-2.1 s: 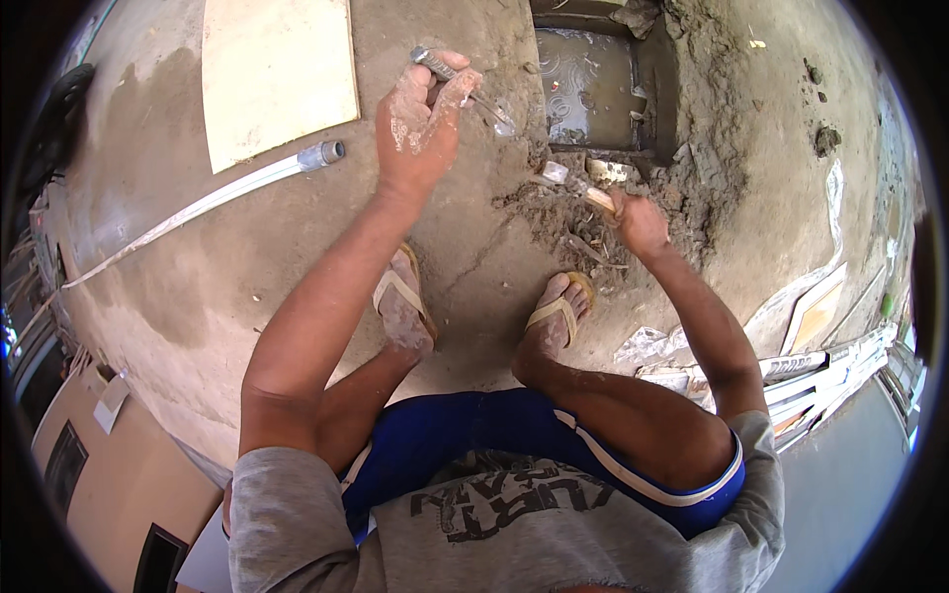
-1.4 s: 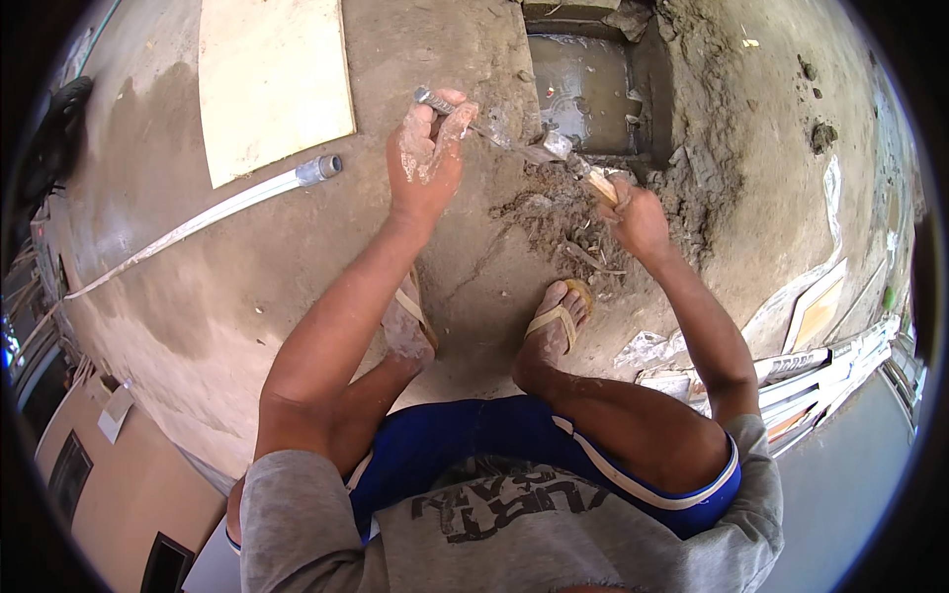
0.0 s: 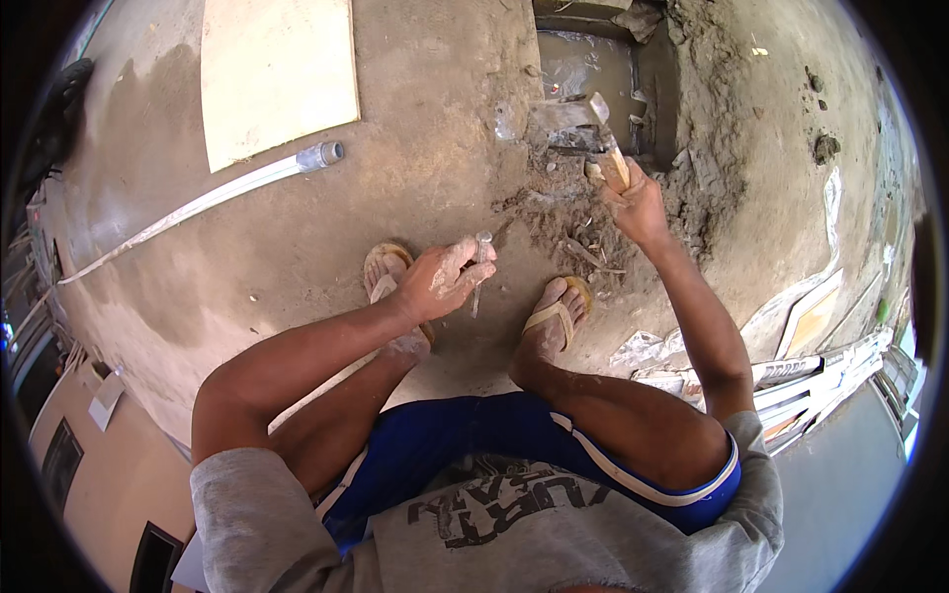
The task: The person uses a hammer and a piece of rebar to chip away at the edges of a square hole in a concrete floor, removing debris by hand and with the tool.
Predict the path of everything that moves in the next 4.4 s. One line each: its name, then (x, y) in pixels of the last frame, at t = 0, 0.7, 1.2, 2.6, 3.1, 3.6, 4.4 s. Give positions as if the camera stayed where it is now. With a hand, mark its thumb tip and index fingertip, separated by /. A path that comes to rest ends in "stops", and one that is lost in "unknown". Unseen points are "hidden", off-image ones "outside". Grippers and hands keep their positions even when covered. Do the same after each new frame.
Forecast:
wooden-handled hatchet hammer: (607, 141) (584, 197) (590, 185) (587, 186) (580, 184) (595, 172) (605, 199)
short steel rebar chisel: (479, 273) (452, 328) stops
left hand: (487, 265)/(486, 252) (448, 350)/(460, 335) stops
right hand: (607, 187)/(612, 175) (618, 227)/(621, 214) (618, 215)/(623, 203) (623, 217)/(624, 203) (623, 218)/(626, 205) (631, 213)/(631, 201) (642, 220)/(645, 206)

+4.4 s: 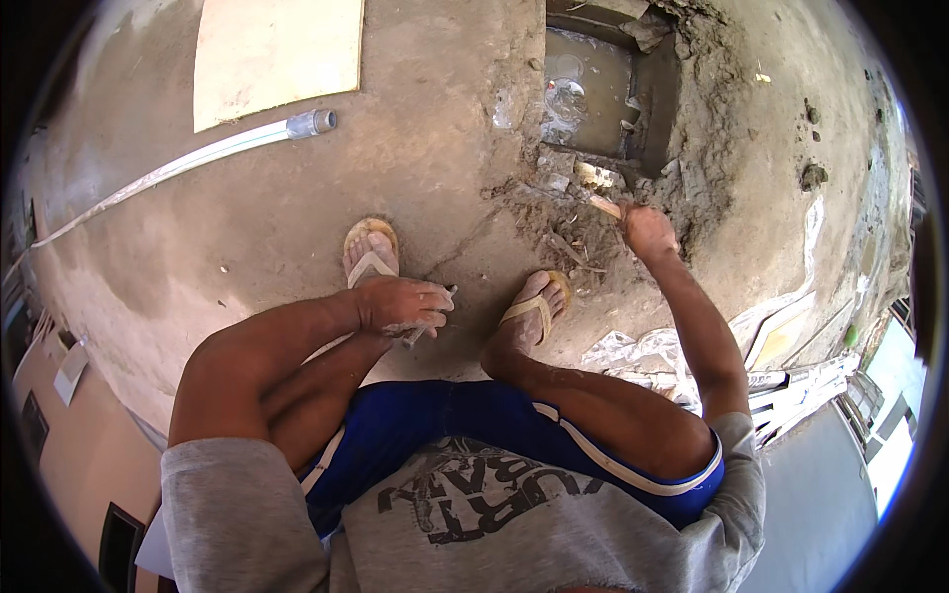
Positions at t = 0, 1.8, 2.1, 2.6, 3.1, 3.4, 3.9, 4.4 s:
wooden-handled hatchet hammer: (587, 197) (605, 178) (626, 150) (608, 163) (590, 187) (609, 144) (618, 174) (575, 186)
right hand: (622, 221)/(626, 208) (639, 196)/(635, 186) (640, 190)/(642, 176) (621, 207)/(625, 190) (631, 204)/(632, 191) (651, 177)/(645, 166) (626, 222)/(629, 208) (620, 212)/(619, 207)

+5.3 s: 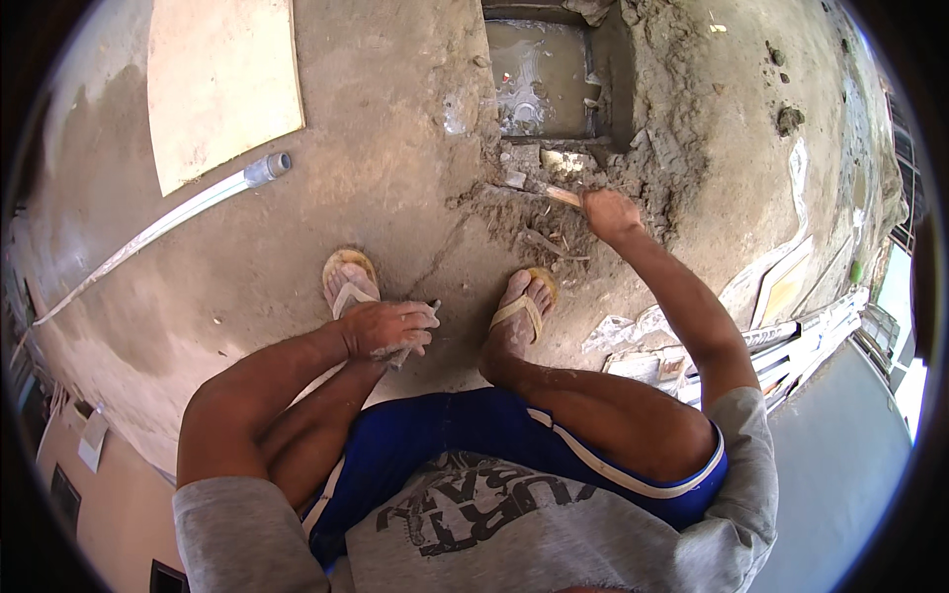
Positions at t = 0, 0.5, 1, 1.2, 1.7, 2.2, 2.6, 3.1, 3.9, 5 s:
wooden-handled hatchet hammer: (546, 190) (626, 109) (584, 112) (561, 150) (572, 130) (591, 107) (562, 157) (567, 107) (550, 130) (566, 129)
short steel rebar chisel: (418, 332) (417, 334) (414, 333) (414, 336) (414, 336) (414, 335) (412, 334) (411, 339) (405, 356) (408, 352)
left hand: (415, 355)/(422, 340) (412, 356)/(423, 340) (410, 355)/(420, 340) (409, 357)/(419, 342) (409, 357)/(419, 345) (404, 359)/(418, 346) (406, 357)/(417, 343) (406, 359)/(418, 345) (395, 374)/(412, 365) (395, 371)/(414, 362)
right hand: (590, 203)/(586, 189) (605, 152)/(616, 145) (600, 159)/(598, 148) (602, 173)/(593, 161) (596, 167)/(590, 155) (587, 162)/(589, 149) (599, 187)/(605, 187) (589, 154)/(588, 139) (586, 161)/(587, 157) (583, 154)/(589, 143)

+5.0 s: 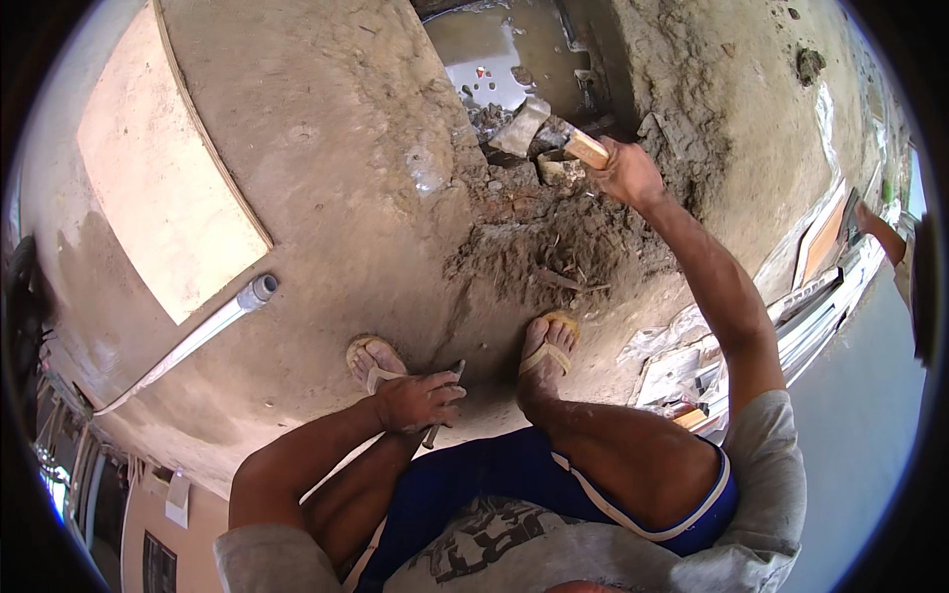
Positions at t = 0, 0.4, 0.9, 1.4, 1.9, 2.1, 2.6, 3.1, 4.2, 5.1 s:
wooden-handled hatchet hammer: (565, 136) (557, 108) (568, 165) (552, 204) (605, 86) (567, 177) (599, 124) (573, 170) (569, 148) (547, 181)
right hand: (590, 165)/(595, 145) (587, 150)/(582, 131) (618, 191)/(620, 188) (607, 210)/(601, 198) (605, 152)/(606, 129) (599, 195)/(598, 172) (586, 192)/(592, 169) (620, 192)/(614, 174) (611, 188)/(611, 180) (594, 217)/(596, 210)

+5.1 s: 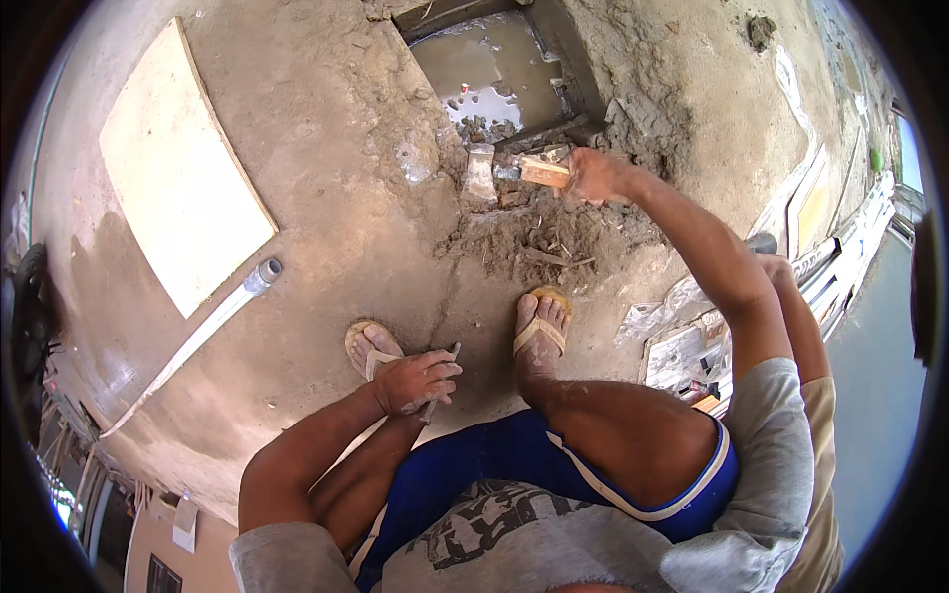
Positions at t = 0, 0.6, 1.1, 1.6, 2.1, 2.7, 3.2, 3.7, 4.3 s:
wooden-handled hatchet hammer: (522, 169) (552, 97) (552, 139) (534, 127) (540, 118) (502, 206) (497, 194) (479, 168) (492, 204)
right hand: (569, 196)/(571, 190) (596, 135)/(593, 126) (588, 172)/(582, 163) (570, 177)/(566, 171) (558, 165)/(557, 152) (553, 210)/(546, 200) (518, 218)/(529, 203) (494, 218)/(507, 204) (502, 233)/(515, 226)

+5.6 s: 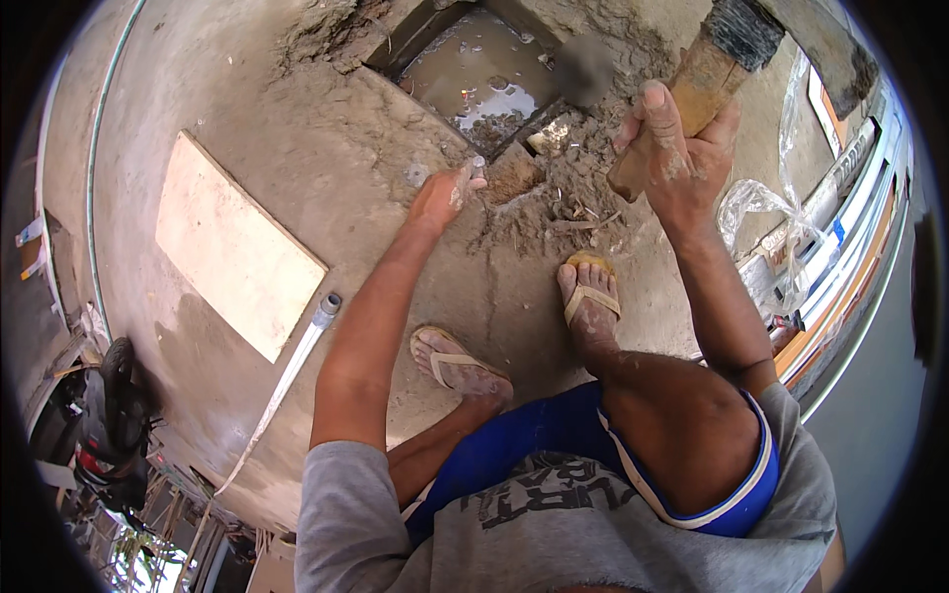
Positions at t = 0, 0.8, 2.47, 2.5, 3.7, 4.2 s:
wooden-handled hatchet hammer: (724, 59) (534, 179) (535, 164) (509, 182) (564, 165) (559, 159)
short steel rebar chisel: (473, 172) (476, 181) (450, 192) (451, 191) (450, 199) (455, 167)
left hand: (473, 174)/(472, 176) (488, 185)/(480, 173) (460, 197)/(458, 188) (458, 199)/(455, 190) (462, 195)/(459, 187) (457, 167)/(458, 158)
right hand: (632, 99)/(650, 87) (552, 211)/(564, 188) (538, 194)/(557, 153) (531, 208)/(545, 172) (569, 208)/(577, 196) (565, 206)/(573, 196)

